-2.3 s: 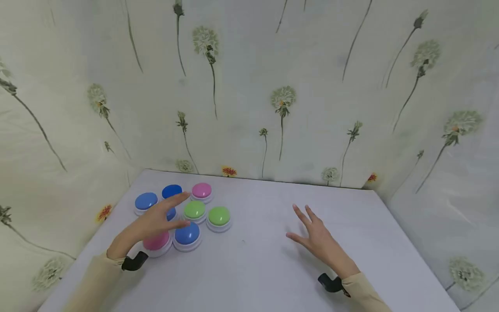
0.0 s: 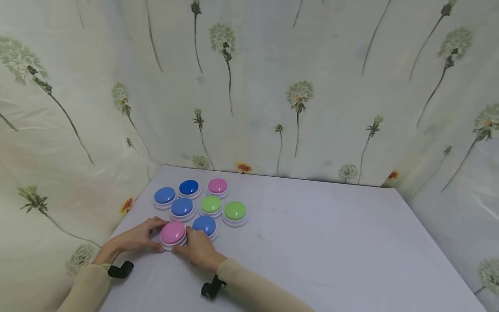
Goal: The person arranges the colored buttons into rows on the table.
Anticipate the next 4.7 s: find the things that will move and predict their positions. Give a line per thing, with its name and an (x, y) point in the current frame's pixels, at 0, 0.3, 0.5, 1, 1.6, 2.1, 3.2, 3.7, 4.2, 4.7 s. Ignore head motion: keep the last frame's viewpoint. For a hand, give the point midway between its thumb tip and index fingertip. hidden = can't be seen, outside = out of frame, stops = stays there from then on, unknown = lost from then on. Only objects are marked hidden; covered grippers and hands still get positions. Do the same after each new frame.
pink button: (173, 234) (173, 234) (173, 234) (169, 237) (168, 237) (178, 233) (245, 232) (263, 234) (272, 224) (276, 209)
left hand: (182, 233) (181, 232) (180, 232) (177, 234) (176, 234) (185, 231) (249, 232) (267, 233) (276, 224) (280, 211)
right hand: (190, 238) (189, 237) (188, 235) (185, 240) (187, 238) (196, 233) (260, 233) (278, 234) (288, 225) (290, 211)

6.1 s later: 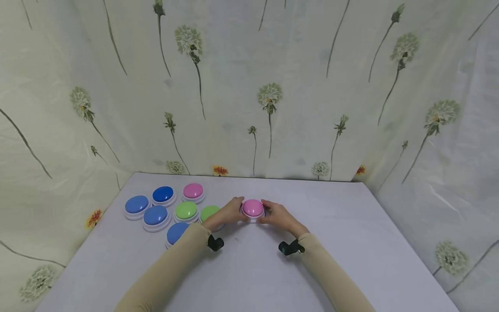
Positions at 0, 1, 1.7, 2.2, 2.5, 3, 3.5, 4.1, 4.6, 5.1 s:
left hand: (257, 207) (250, 209) (227, 240) (207, 240) (193, 233) (178, 228) (180, 231) (186, 233) (186, 236) (189, 234)
right hand: (268, 209) (261, 216) (246, 235) (221, 242) (211, 237) (204, 237) (202, 234) stops

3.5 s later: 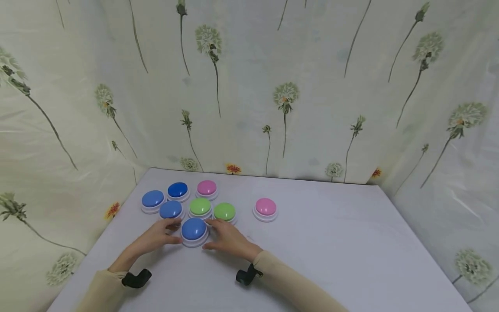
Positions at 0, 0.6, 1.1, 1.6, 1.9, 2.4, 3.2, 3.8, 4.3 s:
blue button: (193, 231) (194, 230) (194, 231) (198, 230) (205, 230) (223, 226) (267, 235) (281, 240) (292, 238)
left hand: (195, 227) (200, 229) (200, 231) (204, 230) (210, 229) (228, 226) (269, 234) (284, 240) (293, 236)
right hand: (216, 230) (210, 229) (210, 231) (214, 230) (221, 228) (239, 227) (281, 236) (296, 240) (307, 239)

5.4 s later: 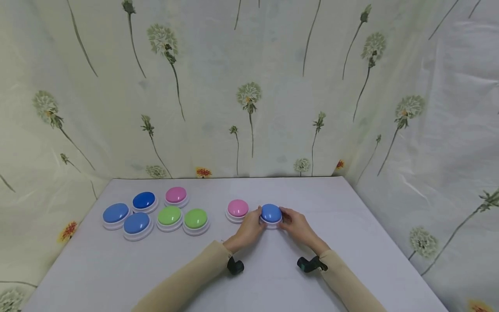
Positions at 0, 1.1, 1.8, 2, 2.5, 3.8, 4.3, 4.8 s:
left hand: (272, 213) (274, 209) (264, 216) (255, 219) (235, 234) (193, 226) (203, 223) (202, 223)
right hand: (287, 214) (284, 208) (278, 212) (271, 216) (250, 228) (213, 218) stops

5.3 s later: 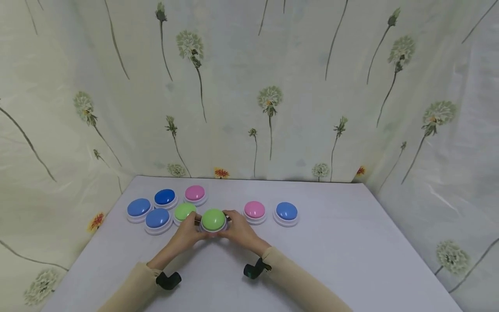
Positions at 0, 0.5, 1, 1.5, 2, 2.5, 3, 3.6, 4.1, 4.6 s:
green button: (213, 221) (224, 227) (241, 240) (257, 249) (278, 258) (298, 256) (313, 244) (319, 234) (322, 226) (321, 218)
left hand: (220, 224) (230, 233) (245, 245) (260, 255) (280, 262) (301, 259) (315, 247) (318, 237) (322, 234) (324, 232)
right hand: (228, 221) (239, 228) (253, 239) (271, 250) (291, 258) (312, 256) (326, 246) (333, 238) (337, 229) (338, 222)

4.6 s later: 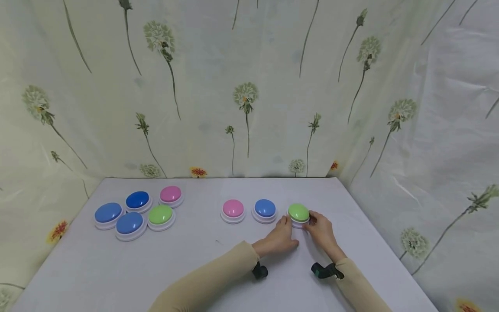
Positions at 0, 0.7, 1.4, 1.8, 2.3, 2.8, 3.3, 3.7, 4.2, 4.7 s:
left hand: (301, 226) (301, 226) (284, 250) (251, 260) (216, 260) (184, 227) (167, 211) (169, 215) stops
right hand: (315, 216) (314, 214) (285, 224) (258, 237) (232, 246) (207, 234) (190, 219) (183, 215) stops

